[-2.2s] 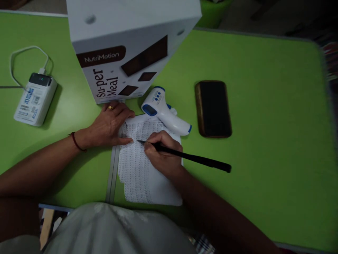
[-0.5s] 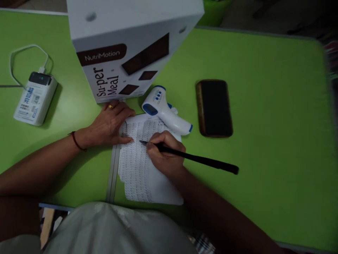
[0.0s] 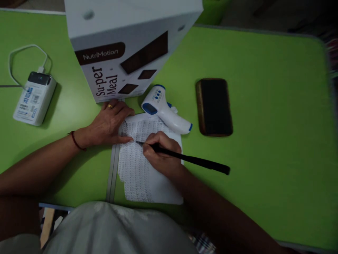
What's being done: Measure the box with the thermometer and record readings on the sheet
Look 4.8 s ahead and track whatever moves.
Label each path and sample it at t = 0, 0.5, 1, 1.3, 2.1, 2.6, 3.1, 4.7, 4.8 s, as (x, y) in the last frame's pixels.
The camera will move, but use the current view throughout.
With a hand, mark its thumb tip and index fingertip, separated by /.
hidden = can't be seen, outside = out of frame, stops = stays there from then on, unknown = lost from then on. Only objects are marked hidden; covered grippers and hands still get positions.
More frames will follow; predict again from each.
white NutriMotion Super Meal box: (126, 43) (126, 43) (126, 43) (126, 43) (126, 43) (126, 43) (126, 43) hidden (118, 64)
white and blue infrared thermometer: (164, 111) (164, 111) (164, 111) (164, 111) (164, 111) (164, 111) (164, 111) (173, 97) (190, 102)
black pen: (183, 157) (186, 156) (185, 157) (183, 157) (187, 157) (185, 158) (184, 159) (170, 204) (170, 204)
right hand: (145, 146)/(150, 150) (147, 145)/(152, 149) (146, 146)/(151, 150) (145, 147)/(150, 151) (148, 146)/(153, 151) (145, 148)/(150, 153) (146, 148)/(151, 153) (167, 118)/(188, 93) (167, 123)/(199, 95)

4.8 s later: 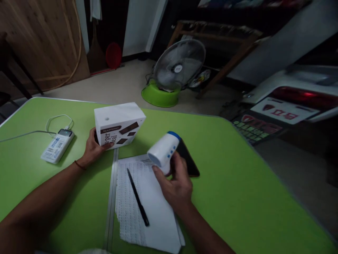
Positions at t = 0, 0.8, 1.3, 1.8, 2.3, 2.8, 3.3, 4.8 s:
white NutriMotion Super Meal box: (119, 126) (134, 145) (134, 146) (134, 146) (135, 146) (120, 130) (126, 129) (135, 125)
white and blue infrared thermometer: (164, 153) (148, 170) (148, 171) (146, 171) (147, 171) (145, 160) (149, 160) (157, 164)
black pen: (138, 198) (138, 198) (138, 198) (138, 198) (138, 198) (138, 198) (138, 198) (152, 183)
left hand: (114, 143)/(101, 128) (125, 159)/(117, 146) (125, 161)/(116, 146) (125, 161)/(117, 146) (125, 161)/(116, 146) (117, 148)/(103, 135) (118, 146)/(107, 127) (124, 157)/(106, 126)
right hand: (154, 166)/(168, 149) (144, 177)/(137, 179) (143, 178)/(136, 179) (143, 179)/(134, 178) (143, 179)/(135, 179) (142, 170)/(144, 156) (147, 170)/(148, 162) (141, 178)/(140, 179)

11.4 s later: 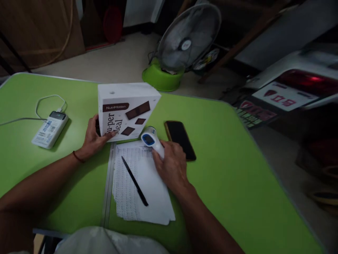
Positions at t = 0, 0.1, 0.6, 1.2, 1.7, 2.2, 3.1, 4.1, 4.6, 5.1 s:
white NutriMotion Super Meal box: (125, 113) (125, 113) (130, 123) (130, 123) (130, 123) (131, 123) (131, 123) (123, 104) (124, 102) (125, 102)
white and blue infrared thermometer: (153, 142) (155, 142) (136, 157) (142, 162) (141, 161) (141, 161) (140, 162) (157, 147) stops
black pen: (135, 181) (135, 181) (135, 181) (135, 181) (135, 181) (135, 181) (135, 181) (137, 176) (161, 168) (163, 168)
right hand: (153, 150)/(154, 141) (157, 149)/(156, 141) (133, 168)/(136, 156) (132, 166)/(128, 164) (132, 165)/(129, 166) (132, 165)/(129, 165) (132, 167)/(130, 163) (137, 171)/(129, 165) (152, 158)/(143, 153) (142, 161)/(139, 161)

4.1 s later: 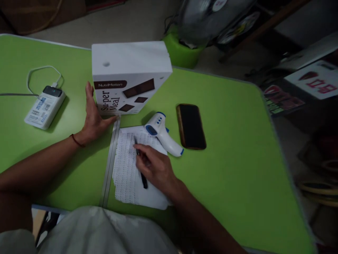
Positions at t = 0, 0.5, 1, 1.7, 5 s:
black pen: (140, 163) (170, 156) (171, 156) (168, 157) (168, 159)
right hand: (138, 157)/(130, 150) (156, 143)/(146, 138) (144, 147)/(141, 146) (144, 147)/(140, 147) (142, 152)/(140, 153)

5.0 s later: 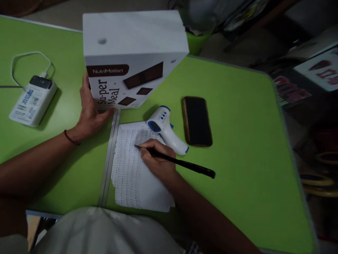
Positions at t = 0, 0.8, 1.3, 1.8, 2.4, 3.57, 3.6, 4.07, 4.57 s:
white NutriMotion Super Meal box: hidden (129, 62) (122, 75) (135, 99) (139, 99) stops
white and blue infrared thermometer: (166, 128) (166, 128) (156, 123) (145, 153) stops
black pen: (174, 161) (156, 166) (135, 167) stops
right hand: (142, 150)/(140, 151) (140, 147)/(131, 144) (155, 131)/(160, 120) (132, 159)/(129, 153) (133, 155)/(131, 153) (133, 154)/(129, 153) (133, 154)/(130, 153) (133, 154)/(130, 155) (134, 155)/(132, 155)

